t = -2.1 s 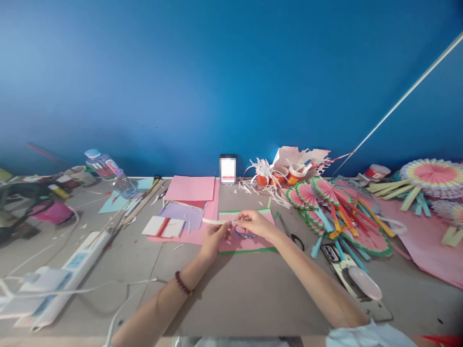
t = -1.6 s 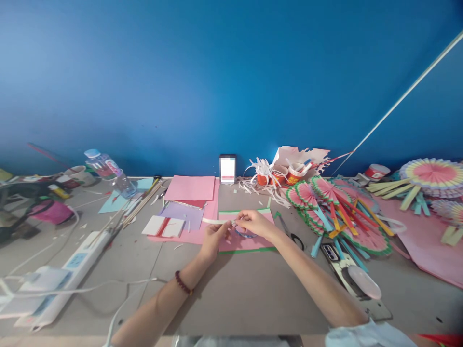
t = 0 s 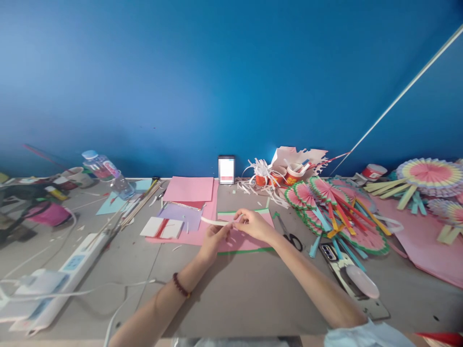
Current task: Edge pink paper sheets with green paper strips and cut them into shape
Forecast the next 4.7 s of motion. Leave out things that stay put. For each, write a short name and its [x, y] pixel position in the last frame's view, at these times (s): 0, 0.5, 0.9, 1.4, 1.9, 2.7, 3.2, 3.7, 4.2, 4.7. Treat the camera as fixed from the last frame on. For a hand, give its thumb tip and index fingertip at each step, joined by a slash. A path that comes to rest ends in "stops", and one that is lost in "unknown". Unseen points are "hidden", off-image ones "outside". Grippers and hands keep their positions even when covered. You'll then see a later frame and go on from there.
thin roll of double-sided tape: [241, 223] [241, 228] [241, 227] [242, 224] [242, 225] [240, 225] [235, 221] [235, 221] [236, 211] [239, 209]
left hand: [231, 225]/[230, 233] [227, 221]/[226, 227] [227, 221]/[225, 227] [227, 222]/[224, 230] [225, 220]/[225, 224] [228, 223]/[229, 228] stops

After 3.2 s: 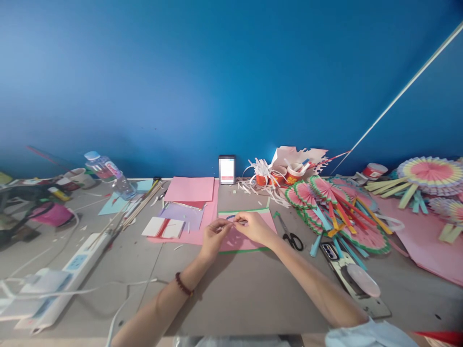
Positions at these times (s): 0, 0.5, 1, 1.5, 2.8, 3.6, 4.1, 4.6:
light green paper strip: [220, 227] [219, 228] [221, 225] [218, 225] [214, 253] [213, 226] [216, 225] [218, 221]
thin roll of double-sided tape: [236, 221] [236, 221] [237, 210] [239, 208] [247, 201] [249, 196] stops
left hand: [232, 224]/[231, 226] [229, 224]/[228, 228] [228, 222]/[229, 227] [229, 221]/[228, 227] [235, 234]/[237, 235] [234, 226]/[235, 231] [232, 224]/[232, 231] [229, 221]/[227, 230]
right hand: [235, 225]/[233, 226] [234, 223]/[234, 225] [235, 222]/[233, 225] [235, 218]/[233, 223] [248, 205]/[250, 208] [249, 206]/[246, 205] [234, 224]/[234, 224] [237, 221]/[240, 220]

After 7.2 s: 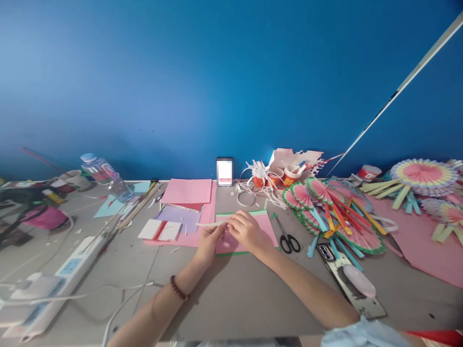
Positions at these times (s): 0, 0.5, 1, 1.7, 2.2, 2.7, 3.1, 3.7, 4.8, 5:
light green paper strip: [213, 225] [213, 224] [214, 222] [215, 224] [216, 223] [229, 227] [228, 222] [230, 227] stops
white tape backing strip: hidden [229, 220] [250, 192] hidden hidden hidden hidden hidden hidden hidden
right hand: [231, 222]/[228, 229] [234, 215]/[233, 218] [257, 195]/[257, 195] [232, 227]/[229, 220] [231, 229]/[226, 222] [233, 228]/[231, 221] [232, 223]/[233, 219] [232, 222]/[229, 224] [233, 226]/[231, 231] [232, 227]/[232, 231]

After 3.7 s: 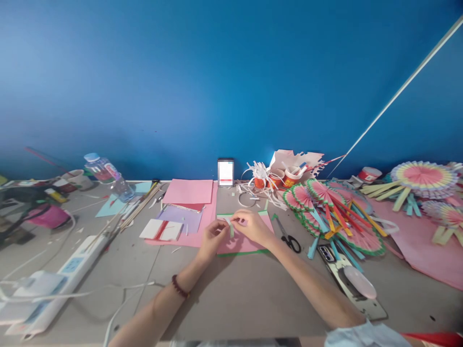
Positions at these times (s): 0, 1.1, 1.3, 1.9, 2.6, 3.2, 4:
light green paper strip: [231, 227] [232, 230] [232, 230] [235, 230] [237, 237] [234, 237] [238, 233]
white tape backing strip: hidden hidden hidden [240, 216] [270, 191] [273, 188] hidden
left hand: [229, 226]/[228, 229] [230, 230]/[232, 231] [230, 230]/[232, 231] [231, 232]/[233, 233] [235, 235]/[233, 238] [232, 236]/[232, 237] [233, 232]/[231, 236]
right hand: [234, 222]/[231, 225] [234, 226]/[232, 231] [233, 227]/[233, 232] [242, 215]/[239, 217] [277, 193]/[274, 192] [276, 197]/[271, 192] [247, 234]/[247, 233]

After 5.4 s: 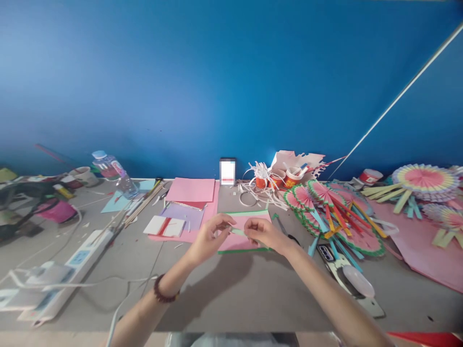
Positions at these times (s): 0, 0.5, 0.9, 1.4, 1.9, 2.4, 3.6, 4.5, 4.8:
light green paper strip: [239, 232] [232, 246] stops
left hand: [230, 228]/[236, 225] [220, 274]/[230, 263] [223, 275]/[230, 263] stops
right hand: [243, 232]/[246, 235] [232, 245]/[236, 248] [231, 247]/[233, 249] stops

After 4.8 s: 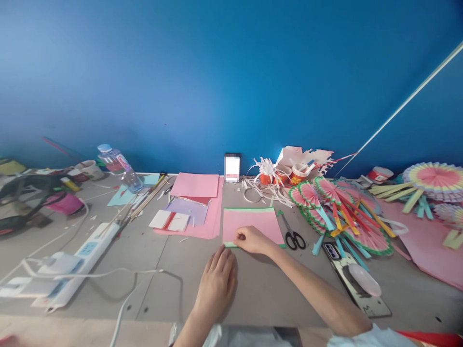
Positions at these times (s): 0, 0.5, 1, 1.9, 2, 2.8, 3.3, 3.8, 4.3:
light green paper strip: [237, 245] [237, 245] [237, 244] [246, 244] stops
left hand: [228, 270]/[237, 257] [228, 271]/[236, 256] [229, 267]/[233, 246] [232, 262]/[234, 245] stops
right hand: [236, 242]/[236, 244] [237, 242]/[236, 244] [237, 241]/[237, 243] [253, 242]/[251, 242] [253, 242]/[251, 241] [255, 243]/[252, 242] [254, 243]/[251, 242] [256, 242]/[255, 241] [260, 242]/[257, 242]

